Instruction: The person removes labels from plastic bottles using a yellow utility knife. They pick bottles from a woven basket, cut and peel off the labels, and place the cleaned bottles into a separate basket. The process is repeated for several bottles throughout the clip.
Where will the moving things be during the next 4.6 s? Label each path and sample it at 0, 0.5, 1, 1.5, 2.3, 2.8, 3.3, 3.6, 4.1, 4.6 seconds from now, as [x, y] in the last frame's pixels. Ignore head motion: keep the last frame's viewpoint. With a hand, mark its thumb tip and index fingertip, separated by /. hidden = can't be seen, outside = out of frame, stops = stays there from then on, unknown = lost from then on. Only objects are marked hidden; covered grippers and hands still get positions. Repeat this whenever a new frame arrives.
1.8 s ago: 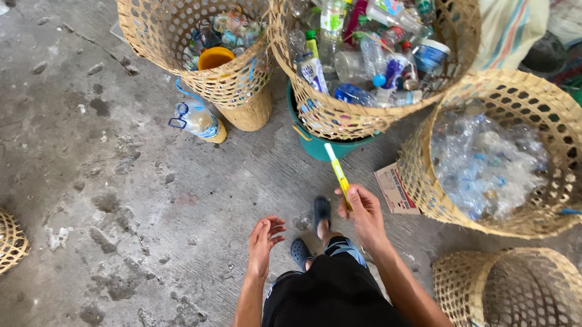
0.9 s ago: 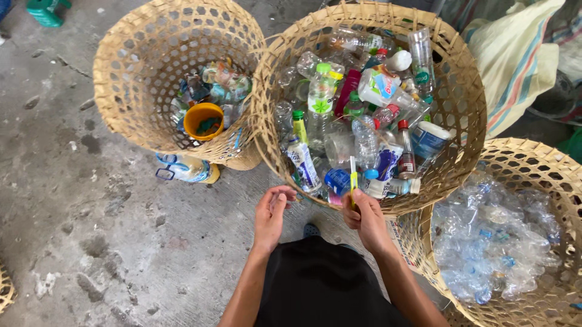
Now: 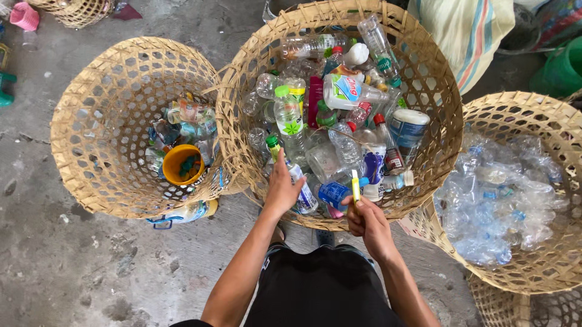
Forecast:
yellow utility knife: [356, 189] [357, 193] [347, 195] [335, 198] [328, 199] [315, 197] [311, 201] [314, 210] stops
clear Nutriboost bottle with blue neck ring: [301, 191] [302, 185] [312, 191] [312, 204] [299, 204] [292, 201] [282, 198] [268, 191] [262, 185] [249, 182]
white and purple Nutriboost label: [303, 193] [303, 189] [314, 193] [314, 207] [302, 207] [295, 205] [284, 202] [272, 194] [267, 188] [255, 184]
left hand: [305, 177]/[278, 147] [307, 179]/[290, 158] [301, 176]/[294, 162] [287, 181]/[290, 163] [286, 191]/[279, 166] [283, 193]/[273, 167] [282, 194]/[267, 165] [260, 189]/[245, 162] [248, 182]/[229, 159] [223, 182]/[205, 167]
right hand: [359, 203]/[344, 204] [363, 205]/[346, 207] [356, 208]/[346, 198] [347, 217]/[340, 193] [349, 218]/[336, 193] [336, 217]/[322, 192] [334, 224]/[321, 196] [334, 231]/[321, 204] stops

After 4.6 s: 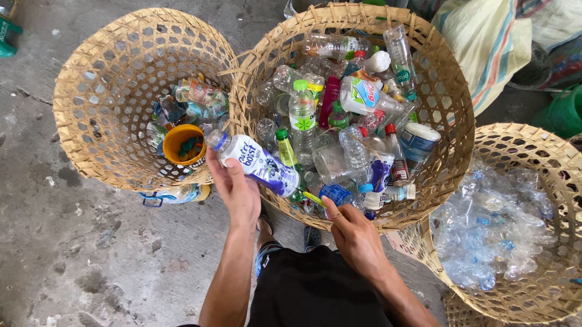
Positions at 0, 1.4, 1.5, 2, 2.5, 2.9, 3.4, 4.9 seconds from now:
yellow utility knife: [315, 200] [343, 200] [343, 201] [342, 201] [341, 200] [336, 197] [309, 189] [298, 197]
clear Nutriboost bottle with blue neck ring: [256, 164] [304, 185] [304, 186] [302, 185] [300, 187] [294, 187] [294, 191] [275, 191]
white and purple Nutriboost label: [262, 167] [306, 188] [306, 188] [304, 188] [303, 190] [297, 190] [296, 195] [277, 195]
left hand: [228, 161]/[212, 144] [306, 189]/[288, 163] [306, 190]/[286, 161] [303, 199]/[274, 165] [303, 200]/[267, 166] [289, 193]/[265, 165] [291, 196]/[267, 170] [278, 196]/[252, 171]
right hand: [332, 223]/[323, 196] [324, 222]/[330, 199] [323, 223]/[329, 201] [323, 223]/[329, 200] [322, 222]/[328, 200] [327, 221]/[331, 192] [326, 207]/[316, 182] [320, 222]/[306, 192]

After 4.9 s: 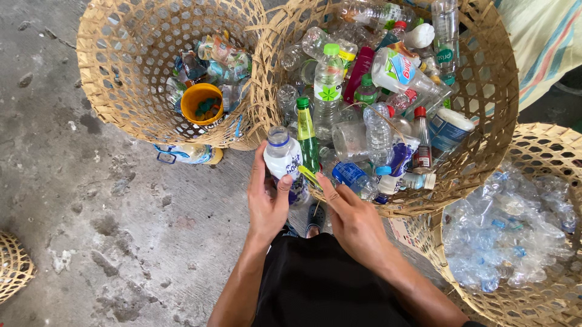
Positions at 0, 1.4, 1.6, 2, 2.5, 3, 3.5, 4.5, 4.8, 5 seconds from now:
yellow utility knife: [310, 177] [306, 184] [307, 186] [308, 186] [335, 188] [346, 190] [340, 194] [342, 191] [359, 176] [361, 165]
clear Nutriboost bottle with blue neck ring: [287, 167] [263, 157] [260, 152] [252, 147] [262, 149] [315, 177] [310, 175] [312, 182] [309, 184] [307, 184]
white and purple Nutriboost label: [288, 172] [267, 161] [263, 157] [257, 152] [265, 154] [317, 182] [312, 179] [312, 183] stops
left hand: [290, 173]/[266, 142] [261, 160]/[230, 136] [255, 157]/[226, 133] [246, 151]/[215, 130] [247, 150]/[228, 131] [315, 183]/[292, 151] [321, 189]/[287, 155] [320, 189]/[289, 154] [307, 186]/[291, 154] [293, 187]/[292, 158]
right hand: [329, 206]/[320, 173] [326, 209]/[318, 183] [328, 211]/[317, 184] [329, 211]/[319, 184] [346, 209]/[345, 183] [327, 202]/[335, 178] [327, 196]/[330, 174] [336, 187]/[336, 182] [343, 178]/[337, 190] [342, 173]/[341, 185]

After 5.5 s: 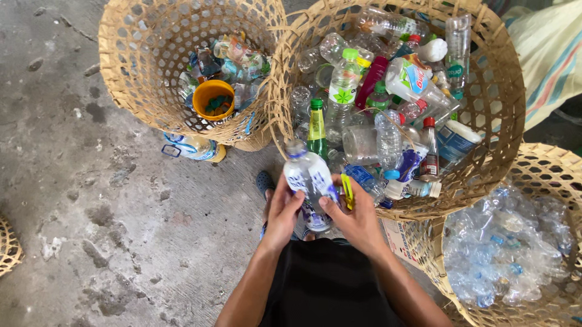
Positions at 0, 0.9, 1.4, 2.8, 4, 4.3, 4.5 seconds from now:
yellow utility knife: [347, 192] [305, 170] [219, 162] [242, 73] [200, 29] [201, 29] [170, 15]
clear Nutriboost bottle with blue neck ring: [310, 187] [255, 186] [179, 170] [140, 70] [133, 17] [111, 7] [104, 7]
white and purple Nutriboost label: [310, 188] [267, 181] [192, 164] [212, 80] [181, 19] [180, 22] [159, 10]
left hand: [303, 190]/[293, 161] [245, 191]/[241, 158] [182, 166]/[163, 145] [153, 78]/[118, 58] [146, 26]/[141, 6] [117, 11]/outside [108, 9]/outside
right hand: [321, 198]/[325, 184] [291, 177]/[286, 180] [200, 174]/[208, 170] [224, 74]/[217, 73] [187, 37]/[183, 47] [189, 37]/[188, 45] [165, 17]/[161, 39]

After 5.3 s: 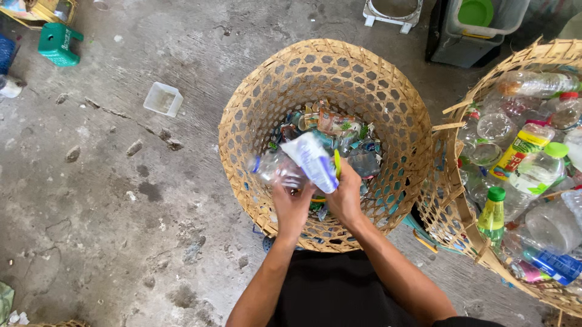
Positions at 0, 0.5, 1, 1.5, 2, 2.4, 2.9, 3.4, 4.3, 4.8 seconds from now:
yellow utility knife: [337, 164] [349, 170] [368, 145] [353, 163] [336, 175] [330, 169] [333, 168] [344, 169] [358, 183] [337, 147]
clear Nutriboost bottle with blue neck ring: [280, 174] [286, 192] [285, 172] [292, 170] [268, 172] [277, 182] [267, 180] [257, 178] [187, 177] [214, 209]
white and purple Nutriboost label: [312, 162] [340, 155] [346, 159] [331, 181] [314, 142] [297, 159] [303, 153] [315, 156] [340, 175] [342, 138]
left hand: [316, 181]/[299, 165] [307, 203]/[294, 174] [292, 187]/[277, 162] [305, 194]/[281, 164] [297, 183]/[259, 158] [308, 190]/[274, 168] [286, 183]/[265, 163] [261, 179]/[259, 165] [203, 172]/[177, 170] [227, 208]/[212, 202]
right hand: [317, 175]/[321, 164] [338, 166]/[329, 164] [344, 169]/[335, 168] [323, 185]/[323, 175] [323, 181]/[321, 185] [313, 177]/[316, 185] [320, 175]/[320, 188] [330, 178]/[325, 188] [349, 194]/[345, 203] [333, 155]/[340, 154]

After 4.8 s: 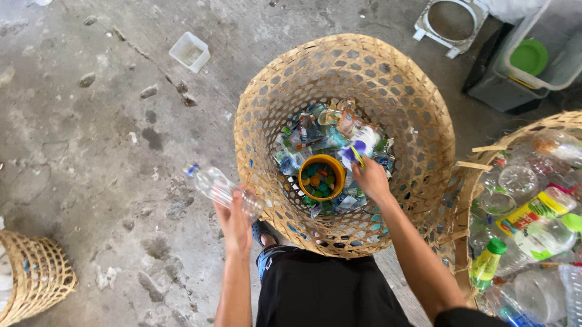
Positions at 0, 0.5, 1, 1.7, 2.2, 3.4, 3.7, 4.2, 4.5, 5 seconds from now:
yellow utility knife: [357, 157] [326, 139] [346, 184] [390, 274] outside outside outside outside outside outside
clear Nutriboost bottle with blue neck ring: [224, 192] [252, 196] [309, 199] [362, 272] outside outside outside outside outside outside
white and purple Nutriboost label: [360, 147] [291, 165] [291, 165] [291, 165] [291, 165] hidden hidden hidden hidden hidden
left hand: [237, 194]/[223, 184] [263, 202]/[258, 191] [310, 205]/[318, 194] [360, 273]/[361, 267] outside/[408, 314] outside outside outside outside outside
right hand: [353, 164]/[358, 165] [319, 144]/[320, 143] [336, 190]/[323, 189] [364, 267]/[363, 261] outside outside outside outside outside outside

